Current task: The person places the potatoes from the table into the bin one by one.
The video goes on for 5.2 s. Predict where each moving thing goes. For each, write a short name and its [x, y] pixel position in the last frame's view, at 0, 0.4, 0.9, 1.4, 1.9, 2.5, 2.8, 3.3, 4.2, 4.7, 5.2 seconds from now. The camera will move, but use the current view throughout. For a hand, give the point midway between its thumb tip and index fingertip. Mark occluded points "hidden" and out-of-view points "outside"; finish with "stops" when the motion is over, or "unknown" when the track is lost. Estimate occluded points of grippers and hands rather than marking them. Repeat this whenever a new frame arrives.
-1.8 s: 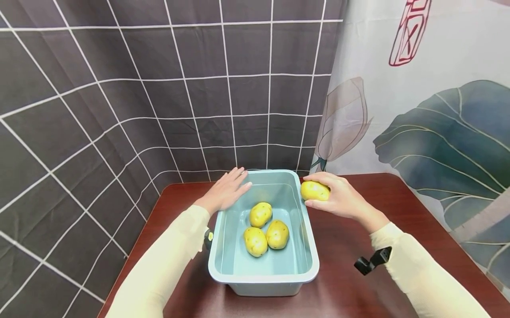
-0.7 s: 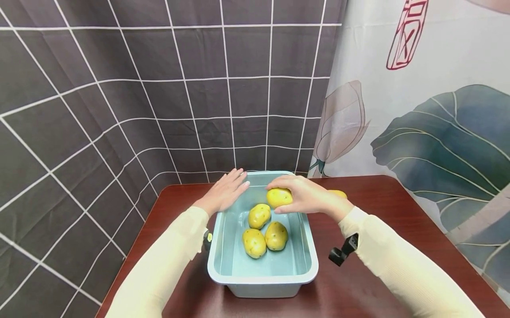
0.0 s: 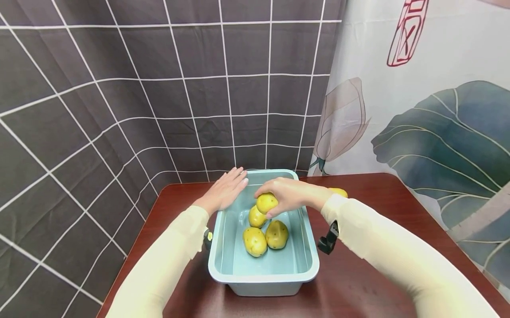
yellow potato: [268, 204] [257, 210] [249, 214] [253, 222] [254, 225] [261, 233] [265, 237] [278, 256] stops
right hand: [263, 209] [253, 215] [245, 219] [250, 228] [250, 230] [250, 231] [249, 229] [249, 227] [248, 221] [254, 222] [275, 210]

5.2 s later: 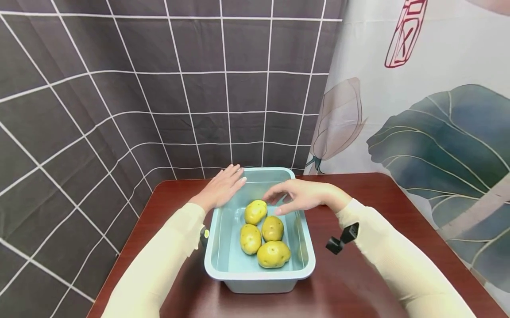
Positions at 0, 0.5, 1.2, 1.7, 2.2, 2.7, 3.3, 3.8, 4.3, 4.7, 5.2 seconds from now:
yellow potato: [331, 195] [331, 195] [331, 195] [331, 195] [331, 195] [331, 195] [331, 195] [330, 194] [330, 197] [331, 205] [333, 213]
right hand: [273, 208] [305, 198] [345, 189] [354, 185] [349, 187] [339, 191] [332, 192] [329, 193] [330, 196] [331, 203] [331, 213]

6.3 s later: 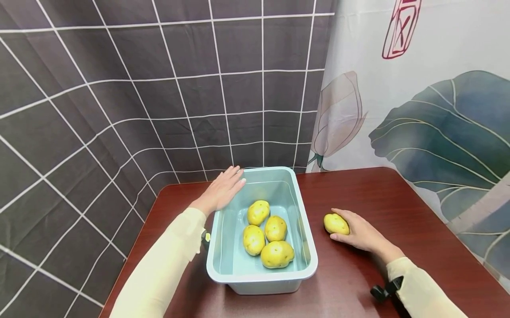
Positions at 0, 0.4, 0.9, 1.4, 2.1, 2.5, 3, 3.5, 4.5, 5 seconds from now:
yellow potato: [336, 224] [334, 223] [332, 222] [333, 215] [332, 208] [329, 206] [321, 201] [305, 197] [268, 199] [254, 208]
right hand: [335, 223] [331, 224] [330, 222] [330, 215] [327, 206] [323, 205] [316, 201] [300, 197] [264, 202] [251, 214]

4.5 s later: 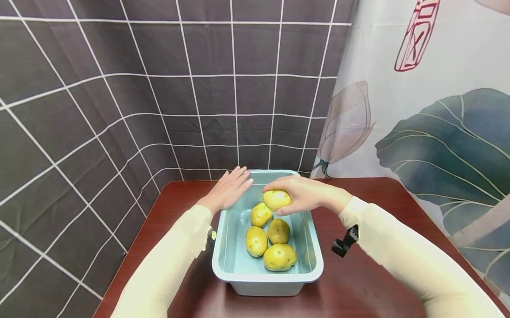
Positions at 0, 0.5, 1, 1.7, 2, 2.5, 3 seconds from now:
yellow potato: [277, 201] [262, 209] [254, 216] [257, 221] [259, 223] [261, 225] [263, 225]
right hand: [273, 203] [259, 215] [251, 222] [256, 228] [258, 230] [260, 229] [255, 221]

